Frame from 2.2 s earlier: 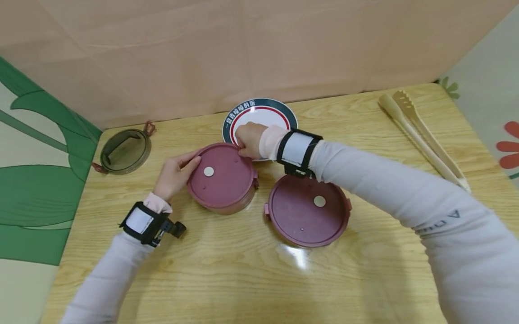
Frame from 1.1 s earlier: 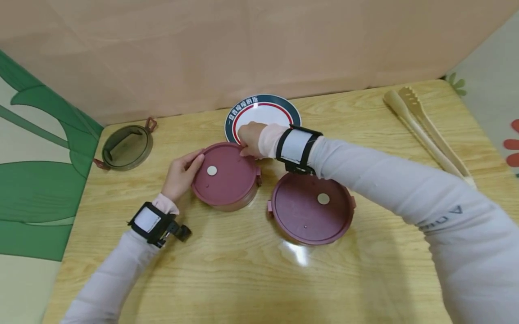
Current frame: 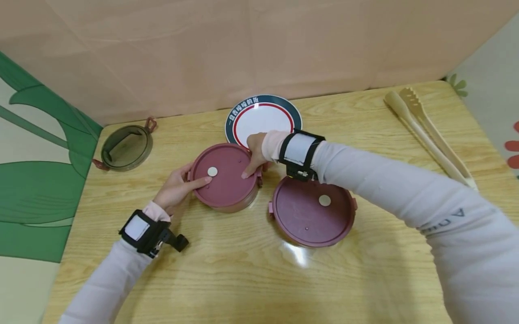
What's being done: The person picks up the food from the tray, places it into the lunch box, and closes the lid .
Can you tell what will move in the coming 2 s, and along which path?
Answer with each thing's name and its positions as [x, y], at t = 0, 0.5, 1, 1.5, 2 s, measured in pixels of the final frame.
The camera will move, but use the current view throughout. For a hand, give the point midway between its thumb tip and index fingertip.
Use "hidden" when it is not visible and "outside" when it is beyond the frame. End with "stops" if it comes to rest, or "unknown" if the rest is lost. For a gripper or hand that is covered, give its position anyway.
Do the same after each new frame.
round pink lunch box tier with lid: [225, 176] [225, 176] [225, 176] [225, 177] [225, 164]
left hand: [222, 169] [218, 166] [215, 166] [212, 165] [209, 154]
right hand: [262, 173] [265, 172] [266, 178] [268, 176] [271, 161]

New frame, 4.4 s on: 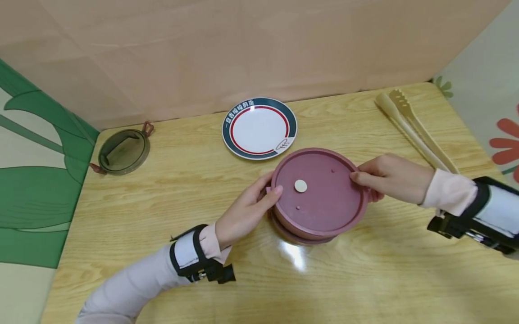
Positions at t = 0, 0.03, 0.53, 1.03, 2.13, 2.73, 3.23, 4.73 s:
round pink lunch box tier with lid: [319, 193] [319, 194] [317, 195] [317, 194] [274, 184] stops
round pink lunch box tier with lid: [307, 239] [307, 239] [307, 239] [306, 238] [275, 225] stops
left hand: [295, 178] [295, 178] [292, 179] [280, 177] [246, 173] [244, 172] [239, 179] [244, 188]
right hand: [368, 185] [368, 185] [366, 185] [371, 174] [324, 166] [321, 167] [327, 174] [322, 181]

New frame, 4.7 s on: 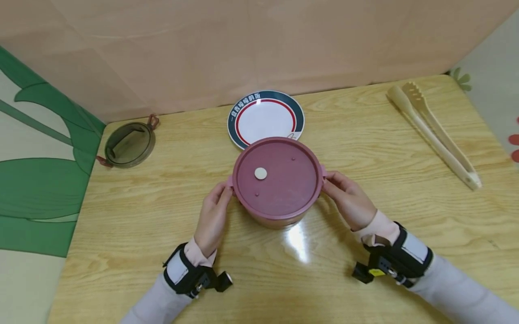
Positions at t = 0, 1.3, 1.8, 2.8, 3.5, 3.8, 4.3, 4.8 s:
left hand: [249, 184] [237, 184] [246, 183] [249, 182] [249, 182] [250, 182] [249, 183] [237, 182]
right hand: [329, 178] [342, 174] [330, 179] [329, 178] [330, 178] [328, 177] [328, 179] [342, 166]

